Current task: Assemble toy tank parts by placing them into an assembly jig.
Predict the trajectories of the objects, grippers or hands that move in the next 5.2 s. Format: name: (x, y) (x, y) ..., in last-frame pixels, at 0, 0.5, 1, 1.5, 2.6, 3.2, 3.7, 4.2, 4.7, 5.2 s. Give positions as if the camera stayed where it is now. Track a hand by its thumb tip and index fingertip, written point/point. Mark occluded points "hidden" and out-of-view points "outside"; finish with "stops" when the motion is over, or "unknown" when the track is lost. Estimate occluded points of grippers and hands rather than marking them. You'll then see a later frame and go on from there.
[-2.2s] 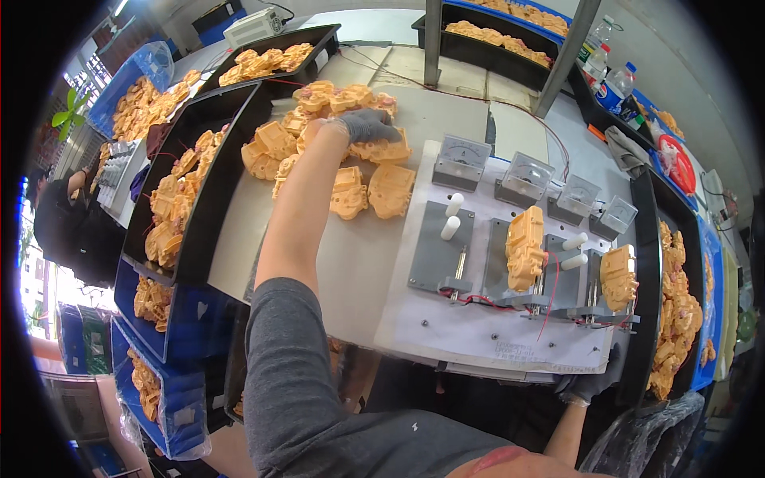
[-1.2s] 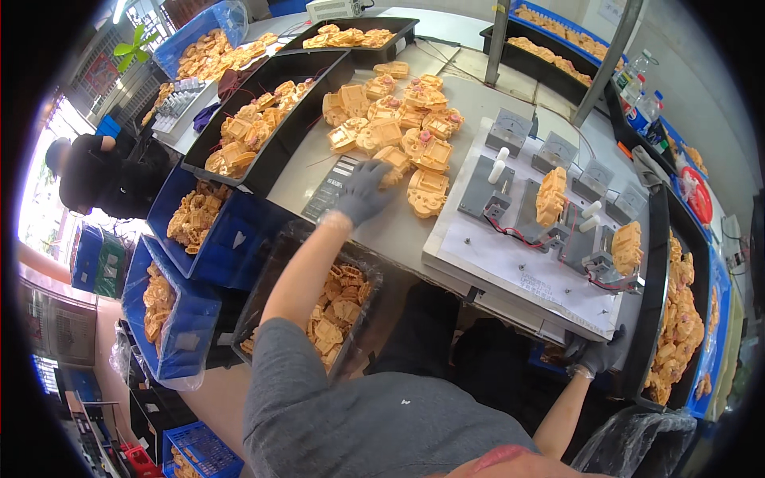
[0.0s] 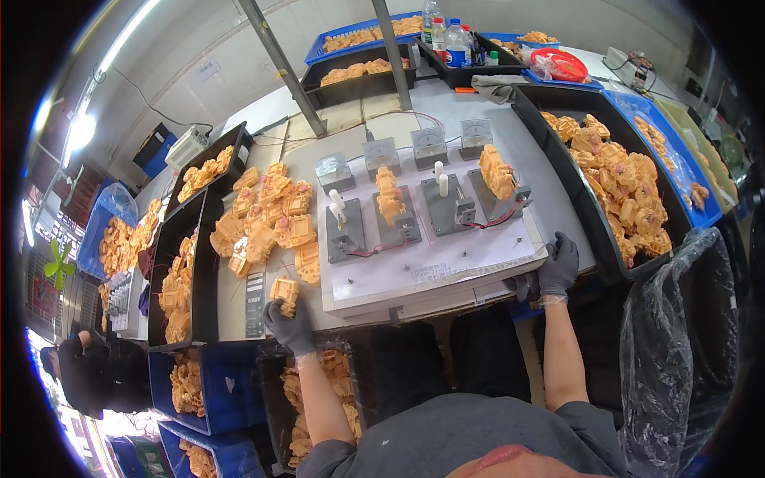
orange toy tank part: (283, 295) (285, 291) (282, 289) (282, 289) (282, 289) (282, 289) (285, 279) (308, 294) (547, 250) (533, 251)
left hand: (296, 300)/(281, 302) (298, 296)/(280, 297) (294, 356)/(278, 348) (350, 418)/(335, 416) (367, 438)/(359, 430) (376, 476)/(369, 471) (299, 289)/(280, 274) (328, 311)/(304, 290) (542, 266)/(535, 242) (533, 270)/(532, 242)
right hand: (551, 247)/(558, 234) (551, 246)/(558, 235) (572, 277)/(583, 262) (575, 331)/(585, 325) (561, 416)/(569, 410) (557, 367)/(559, 361) (561, 333)/(563, 329) (555, 260)/(560, 245) (527, 249)/(528, 229) (507, 182)/(501, 154)

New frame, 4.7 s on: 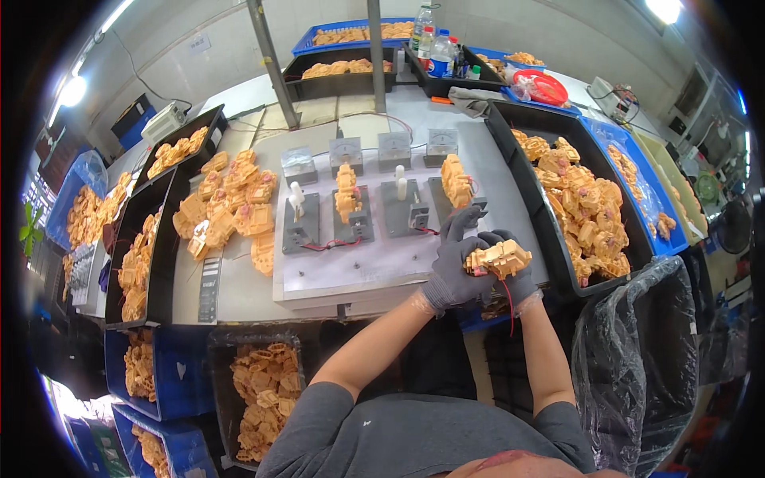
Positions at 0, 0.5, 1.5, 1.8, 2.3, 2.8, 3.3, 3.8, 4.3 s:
orange toy tank part: (498, 259) (485, 259) (454, 167) (456, 153) (458, 179) stops
orange toy tank part: (264, 252) (264, 252) (264, 252) (264, 252) (264, 252) (264, 252) (264, 252) (267, 251) (240, 274)
left hand: (492, 274)/(487, 250) (483, 277)/(485, 250) (446, 170)/(433, 156) (469, 156)/(456, 140) (488, 210)/(478, 178) (329, 280)/(326, 274) (335, 283)/(331, 276) (280, 272)/(273, 257) (227, 288)/(232, 277)
right hand: (481, 257)/(484, 238) (465, 190)/(464, 163) (470, 222)/(477, 199) (463, 227)/(471, 218) (468, 232)/(480, 213) (472, 242)/(478, 224) (361, 267)/(361, 258) (360, 265)/(363, 252) (364, 264)/(365, 252)

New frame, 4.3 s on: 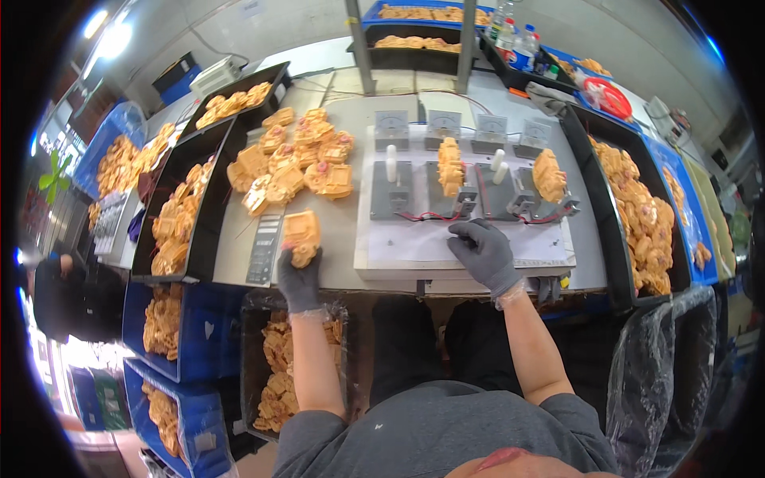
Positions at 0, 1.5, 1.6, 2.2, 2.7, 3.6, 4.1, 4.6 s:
orange toy tank part: (301, 237) (460, 237) (463, 237) (441, 251) (444, 256) (448, 160) stops
orange toy tank part: (449, 166) (449, 166) (449, 166) (450, 133) hidden hidden hidden hidden
left hand: (286, 250)/(291, 238) (461, 257)/(452, 226) (465, 259)/(457, 229) (429, 242)/(443, 216) (431, 248)/(434, 229) (466, 166)/(455, 143) (444, 222)/(433, 208) (447, 221)/(435, 209)
right hand: (454, 242)/(455, 231) (457, 250)/(468, 226) (457, 248)/(469, 225) (445, 144)/(450, 111) (618, 162)/(632, 155) (460, 246)/(460, 206) (450, 241)/(455, 227) (552, 234)/(555, 236)

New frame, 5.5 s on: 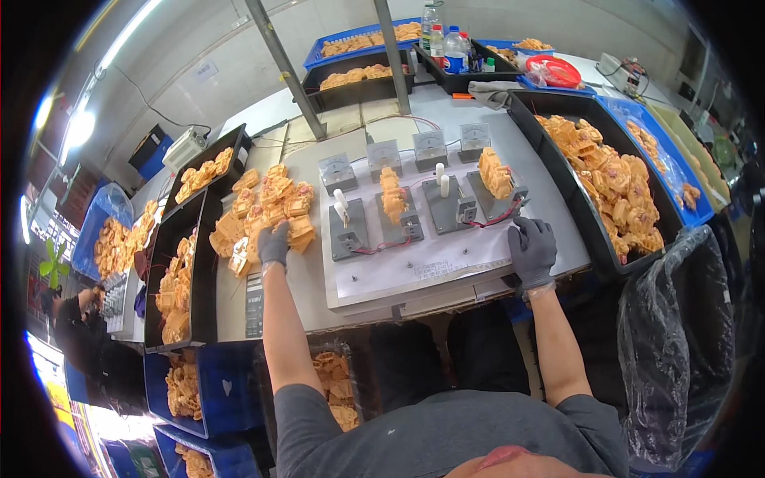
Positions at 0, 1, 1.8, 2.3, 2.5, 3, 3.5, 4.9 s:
orange toy tank part: (271, 219) (282, 287) stops
left hand: (287, 225)/(276, 230) (272, 302)/(281, 290) (277, 303)/(280, 291) (278, 303)/(281, 292) (279, 302)/(281, 292) stops

